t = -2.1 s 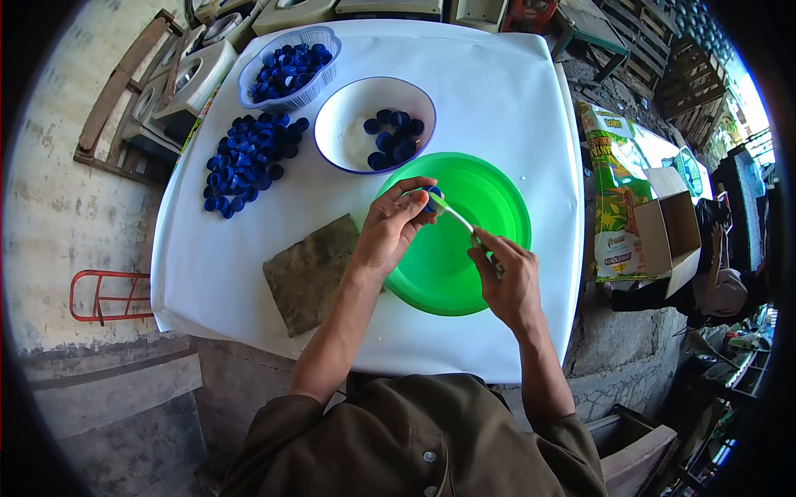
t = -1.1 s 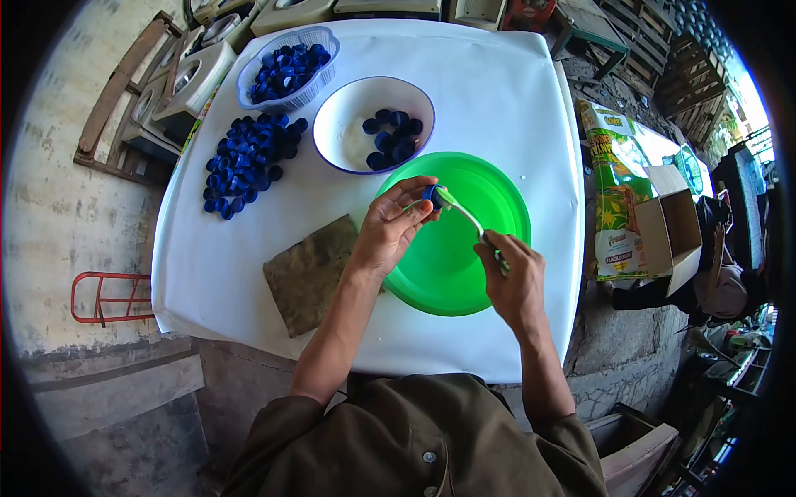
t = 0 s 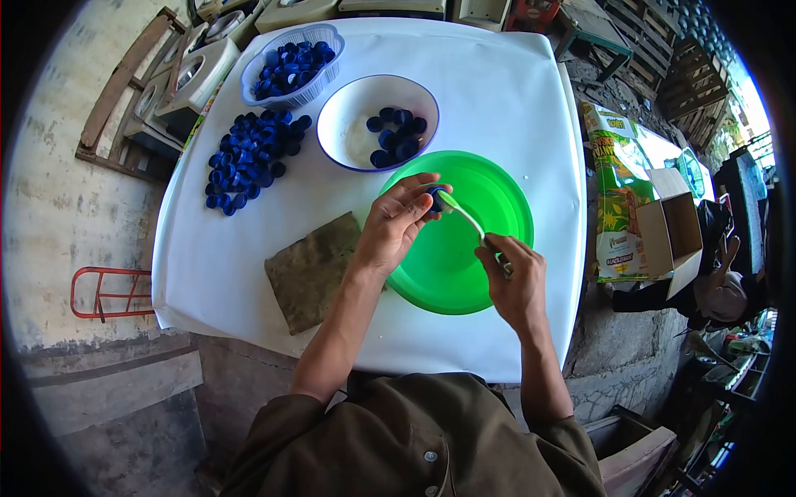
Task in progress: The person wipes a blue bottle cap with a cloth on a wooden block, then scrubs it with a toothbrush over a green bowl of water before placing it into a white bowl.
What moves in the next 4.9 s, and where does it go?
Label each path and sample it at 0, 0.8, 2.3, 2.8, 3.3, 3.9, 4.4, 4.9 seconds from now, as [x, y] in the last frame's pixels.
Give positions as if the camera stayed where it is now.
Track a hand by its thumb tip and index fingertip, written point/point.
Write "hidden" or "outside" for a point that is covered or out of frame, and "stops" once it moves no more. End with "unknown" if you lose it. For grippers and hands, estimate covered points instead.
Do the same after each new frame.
blue bottle cap: [437, 199] [436, 194] [435, 193] [442, 229] [434, 192] [438, 189] [432, 195] [436, 201]
green and white toothbrush: [476, 224] [471, 228] [494, 222] [463, 222] [484, 214] [474, 222] [472, 223] [483, 223]
left hand: [425, 196]/[437, 181] [429, 202]/[441, 182] [442, 206]/[438, 183] [436, 237]/[439, 217] [435, 204]/[437, 178] [428, 204]/[440, 179] [437, 208]/[444, 184] [437, 213]/[440, 194]
right hand: [478, 254]/[484, 240] [475, 256]/[481, 242] [500, 246]/[502, 237] [470, 241]/[478, 237] [489, 241]/[492, 225] [480, 251]/[482, 232] stops

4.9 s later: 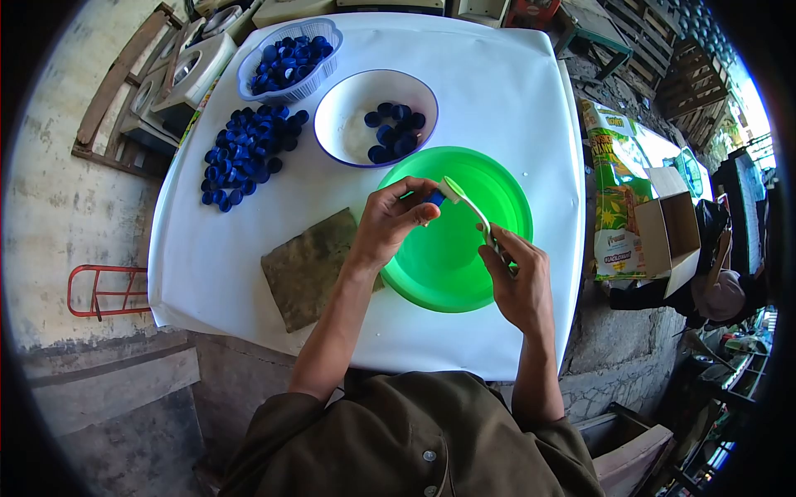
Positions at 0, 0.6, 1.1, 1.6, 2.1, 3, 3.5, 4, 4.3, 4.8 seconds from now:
blue bottle cap: [435, 198] [426, 199] [426, 195] [415, 188] [429, 179] [430, 184] [418, 189] [423, 191] [429, 193] [417, 192]
green and white toothbrush: [483, 220] [474, 224] [473, 218] [464, 220] [452, 222] [450, 226] [464, 224] [465, 221] [474, 219] [465, 225]
left hand: [436, 210]/[439, 191] [432, 209]/[435, 182] [428, 208]/[442, 187] [419, 197]/[426, 169] [408, 188]/[422, 165] [418, 199]/[424, 169] [417, 204]/[419, 173] [417, 206]/[425, 174] [417, 210]/[423, 175] [408, 204]/[416, 170]
right hand: [482, 251]/[485, 231] [474, 258]/[478, 235] [472, 250]/[478, 229] [463, 251]/[468, 229] [451, 251]/[455, 230] [453, 256]/[457, 233] [462, 256]/[467, 235] [461, 252]/[466, 231] [470, 247]/[475, 226] [462, 253]/[466, 232]

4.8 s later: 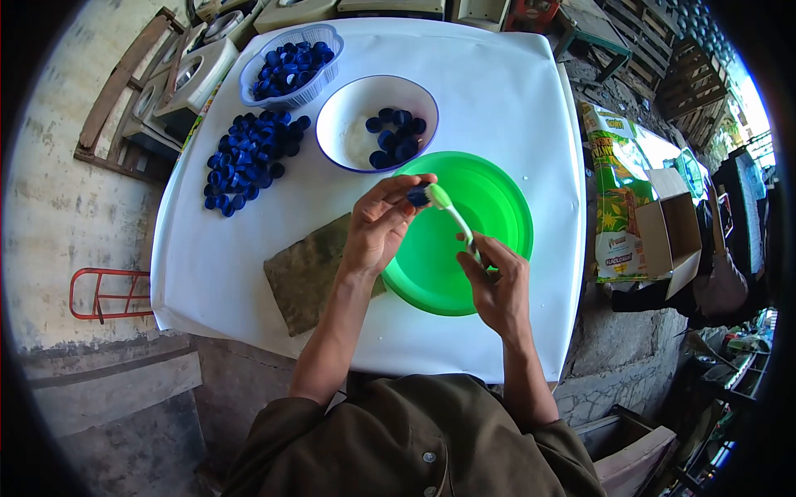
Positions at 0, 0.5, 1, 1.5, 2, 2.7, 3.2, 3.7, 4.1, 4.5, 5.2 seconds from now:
blue bottle cap: [418, 196] [419, 188] [422, 184] [423, 186] [417, 189] [424, 201] [417, 198] [426, 208] [424, 204] [430, 205] [441, 243]
left hand: [410, 209]/[416, 175] [414, 202]/[423, 165] [408, 194]/[417, 162] [406, 181]/[419, 172] [399, 178]/[412, 173] [407, 188]/[421, 176] [421, 207]/[416, 181] [429, 205]/[423, 182] [433, 207]/[427, 179] [435, 219]/[426, 192] [428, 249]/[434, 236]
right hand: [462, 257]/[467, 236] [448, 252]/[453, 232] [457, 256]/[464, 236] [445, 262]/[454, 240] [454, 258]/[462, 237] [452, 264]/[456, 240] [457, 271]/[458, 250] [461, 266]/[461, 247] [464, 270]/[462, 254] [466, 268]/[464, 252] [470, 237]/[479, 231]

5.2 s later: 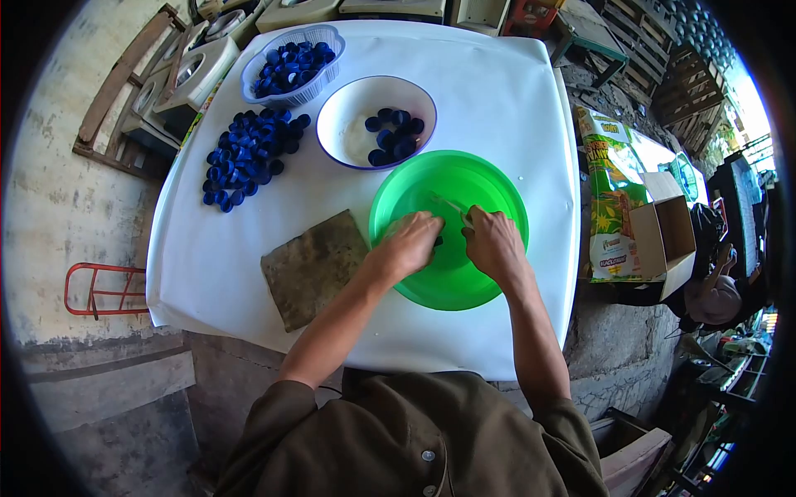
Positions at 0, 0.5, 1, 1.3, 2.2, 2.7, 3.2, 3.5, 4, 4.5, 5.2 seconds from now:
blue bottle cap: [438, 240] [439, 204] [430, 196] [430, 201] [418, 196] [435, 214] [442, 215] [440, 226] [442, 240] [458, 227] [351, 223]
green and white toothbrush: [465, 217] [476, 210] [468, 217] [459, 221] [451, 234] [491, 227] [495, 221] [479, 229] [462, 216] stops
left hand: [425, 246]/[431, 233] [442, 187]/[454, 200] [418, 171]/[435, 192] [417, 170]/[436, 190] [394, 162]/[419, 193] [448, 193]/[424, 199] [466, 226]/[433, 207] [467, 230]/[453, 204] [442, 245]/[450, 220] [464, 243]/[459, 210] [355, 230]/[346, 205]
right hand: [467, 234]/[475, 229] [475, 234]/[484, 232] [464, 243]/[474, 236] [457, 247]/[467, 245] [447, 262]/[457, 263] [485, 250]/[491, 251] [488, 244]/[497, 244] [478, 245]/[487, 243] [460, 235]/[470, 229] [473, 237]/[477, 232] [465, 235]/[474, 231]

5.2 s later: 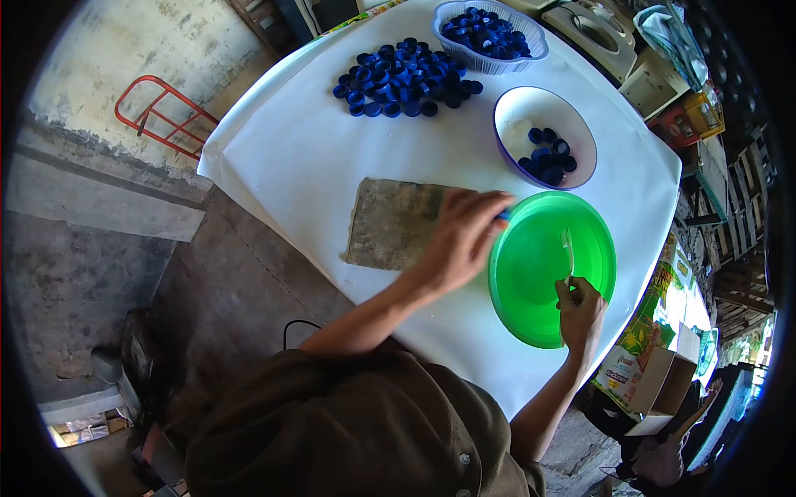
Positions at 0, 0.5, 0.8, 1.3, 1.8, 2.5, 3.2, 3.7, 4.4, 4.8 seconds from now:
blue bottle cap: [502, 214] [406, 204] [401, 190] [376, 191] [385, 204] [388, 207] [380, 196] [409, 220] [416, 232] [419, 239]
left hand: [500, 221]/[511, 196] [410, 213]/[411, 198] [415, 205]/[408, 186] [390, 197]/[379, 182] [383, 215]/[385, 195] [392, 216]/[387, 199] [391, 205]/[389, 189] [413, 228]/[418, 207] [410, 226]/[415, 213] [424, 243]/[428, 224]

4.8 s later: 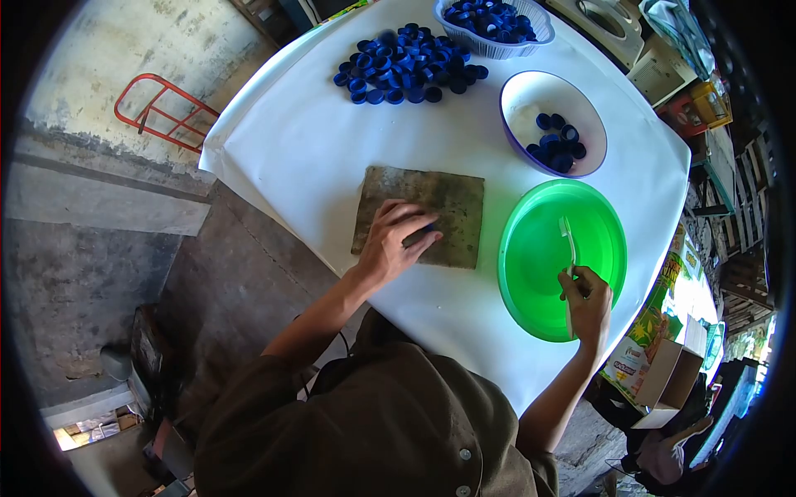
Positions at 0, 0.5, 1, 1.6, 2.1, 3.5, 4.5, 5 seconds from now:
blue bottle cap: [425, 229] [436, 252] [437, 254] [410, 213] [405, 212] [408, 197] [450, 188] [568, 131]
left hand: [430, 233]/[434, 213] [436, 257]/[438, 243] [445, 274]/[455, 262] [416, 226]/[407, 200] [410, 231]/[386, 181] [412, 208]/[414, 190] [454, 198]/[459, 183] [568, 140]/[567, 129]

